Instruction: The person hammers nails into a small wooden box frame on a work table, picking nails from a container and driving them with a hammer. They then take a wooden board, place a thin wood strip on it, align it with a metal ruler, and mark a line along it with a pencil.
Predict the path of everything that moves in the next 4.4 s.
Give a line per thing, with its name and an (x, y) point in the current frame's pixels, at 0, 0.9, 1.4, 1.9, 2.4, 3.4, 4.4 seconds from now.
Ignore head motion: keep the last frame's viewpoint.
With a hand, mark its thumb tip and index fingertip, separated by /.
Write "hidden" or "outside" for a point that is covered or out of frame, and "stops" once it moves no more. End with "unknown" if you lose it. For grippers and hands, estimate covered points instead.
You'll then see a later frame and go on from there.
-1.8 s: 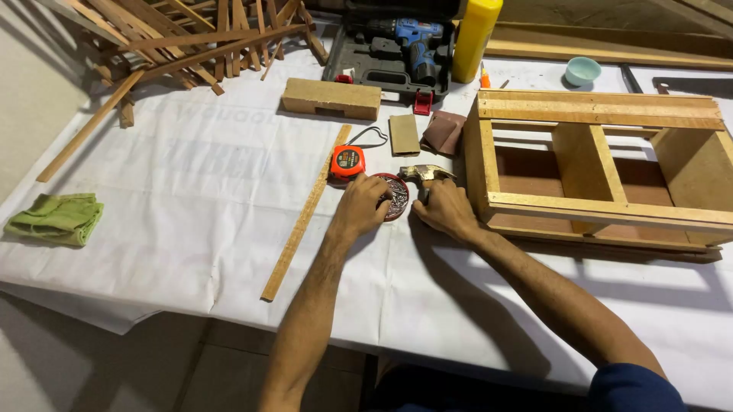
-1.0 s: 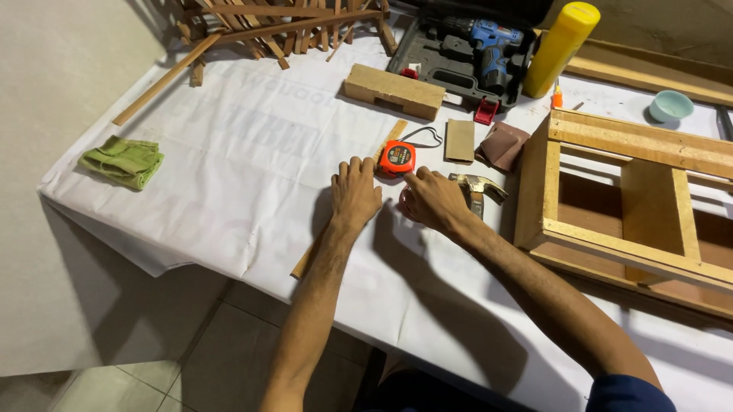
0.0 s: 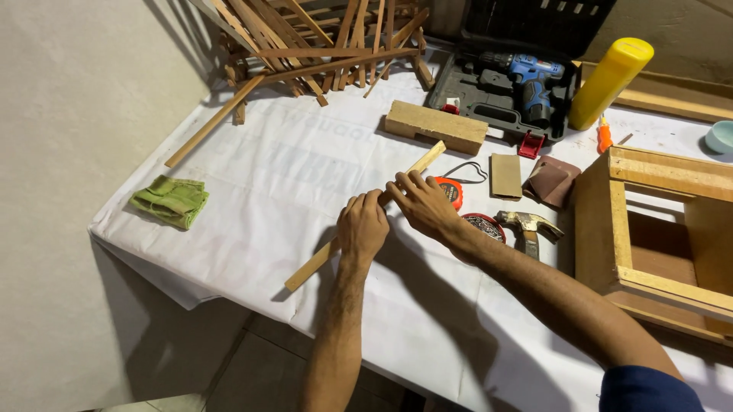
thin flat wood strip: (366, 215) (382, 201) (384, 197) (388, 200) (402, 207) (618, 233) outside
left hand: (377, 203)/(379, 195) (387, 201)/(387, 196) (385, 201)/(380, 197) (390, 207)/(386, 193) (403, 215)/(398, 199) (608, 246)/(614, 222) outside
right hand: (406, 199)/(392, 183) (414, 206)/(409, 188) (412, 210)/(387, 183) (415, 209)/(408, 190) (442, 211)/(422, 192) (651, 247)/(642, 220) outside

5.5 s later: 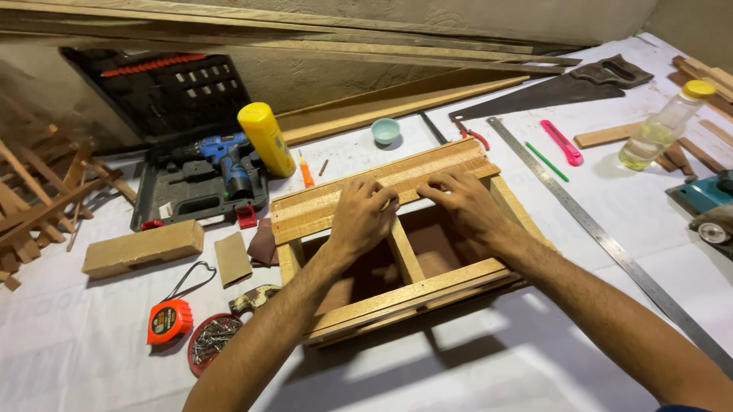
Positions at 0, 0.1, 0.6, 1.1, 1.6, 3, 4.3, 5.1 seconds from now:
left hand: (398, 206)/(393, 199) (399, 206)/(392, 201) (395, 206)/(391, 201) (395, 206)/(390, 203) (390, 208)/(386, 208) (263, 279)/(259, 273) (178, 371)/(177, 361) (179, 366)/(175, 366)
right hand: (440, 196)/(421, 189) (439, 197)/(421, 189) (435, 200)/(419, 192) (433, 202)/(419, 192) (435, 208)/(425, 194) (310, 263)/(303, 252) (193, 354)/(188, 347) (240, 328)/(253, 309)

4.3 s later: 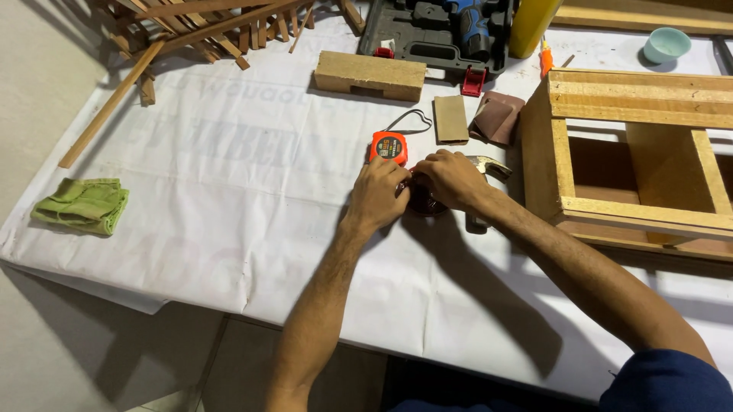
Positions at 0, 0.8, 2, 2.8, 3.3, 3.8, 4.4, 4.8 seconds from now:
claw hammer: (478, 181) (472, 175) (537, 122) outside outside outside outside outside
small metal nail: hidden hidden (481, 164) (710, 113) (698, 116) (696, 120) (703, 119) (696, 121)
left hand: (405, 188)/(407, 179) (416, 182)/(412, 181) (482, 168)/(477, 164) (705, 115)/(696, 115) (693, 117)/(682, 115) (689, 123)/(683, 121) (703, 128)/(691, 121) (689, 128)/(680, 122)
right hand: (421, 180)/(416, 173) (459, 180)/(479, 168) (530, 143)/(554, 155) (731, 127)/outside (717, 122)/outside (727, 127)/outside outside outside

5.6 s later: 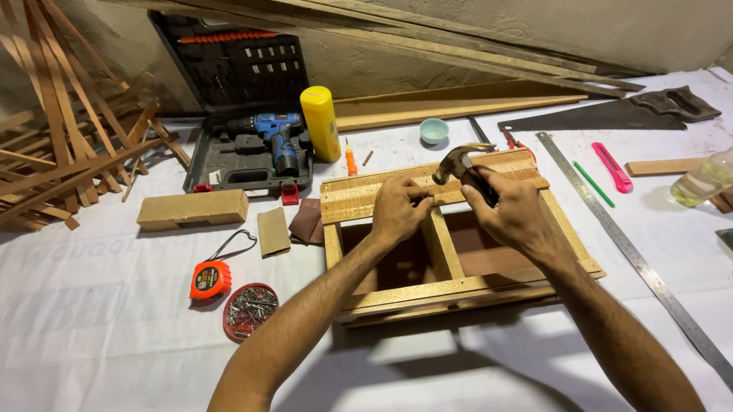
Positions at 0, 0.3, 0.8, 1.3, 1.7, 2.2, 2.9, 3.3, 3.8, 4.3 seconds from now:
claw hammer: (465, 171) (460, 176) (454, 184) (454, 173) (456, 171) (454, 175) (451, 181) (452, 186) (418, 195) (255, 272)
left hand: (434, 200)/(428, 198) (433, 201)/(429, 198) (422, 203)/(416, 190) (424, 199)/(417, 190) (420, 202)/(417, 190) (418, 200)/(416, 191) (420, 201)/(417, 190) (423, 203)/(420, 192) (388, 218)/(388, 208) (229, 296)/(230, 273)
right hand: (470, 190)/(476, 177) (464, 195)/(469, 182) (462, 203)/(466, 201) (461, 192)/(466, 193) (462, 190)/(462, 180) (464, 193)/(465, 180) (458, 198)/(457, 186) (461, 200)/(459, 197) (427, 214)/(429, 200) (252, 289)/(254, 288)

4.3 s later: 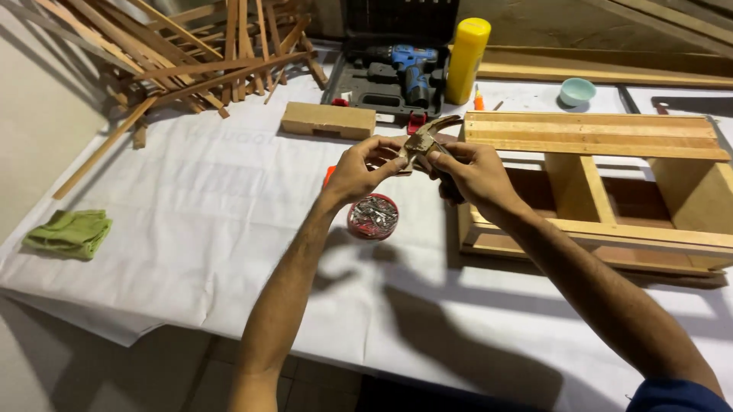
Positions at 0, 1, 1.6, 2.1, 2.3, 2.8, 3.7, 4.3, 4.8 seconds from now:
claw hammer: (429, 148) (276, 206) (279, 200) (273, 208) stops
small metal nail: hidden hidden hidden hidden hidden hidden hidden (355, 198) (299, 189)
left hand: (403, 164)/(401, 148) (275, 219)/(274, 209) (276, 207)/(269, 183) (319, 216)/(318, 205) (333, 217)/(337, 205) (355, 217)/(353, 210) (355, 209)/(353, 204) (352, 202)/(351, 197) (297, 191)/(292, 191)
right hand: (434, 155)/(428, 160) (287, 221)/(292, 213) (288, 219)/(300, 203) (356, 215)/(358, 217) (365, 206)/(355, 211) (381, 217)/(369, 206) (373, 206)/(372, 201) (361, 200)/(354, 191) (325, 198)/(319, 188)

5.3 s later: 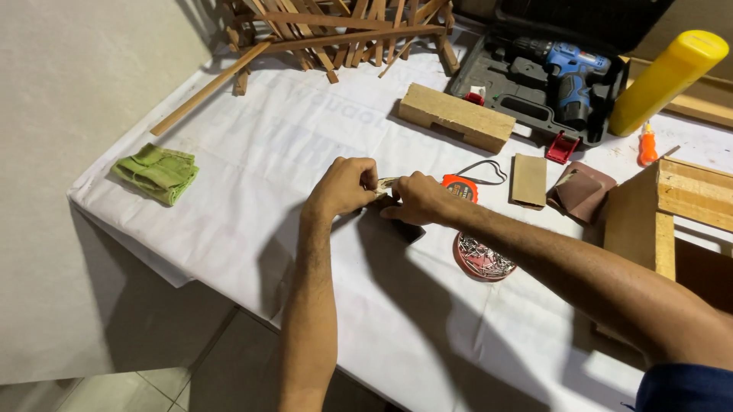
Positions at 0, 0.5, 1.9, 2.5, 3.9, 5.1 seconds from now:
claw hammer: (392, 204) (385, 205) (697, 160) (709, 167) (729, 191) outside
small metal nail: (376, 191) (368, 188) (621, 194) (642, 193) (637, 199) (636, 201)
left hand: (370, 193)/(373, 188) (364, 193)/(374, 185) (614, 199)/(614, 190) (638, 194)/(630, 192) (630, 198)/(628, 193) (625, 199)/(619, 169)
right hand: (385, 216)/(399, 205) (377, 216)/(395, 213) (663, 176)/(666, 174) (672, 178)/(669, 175) (696, 213)/(700, 216) (703, 208)/(698, 207)

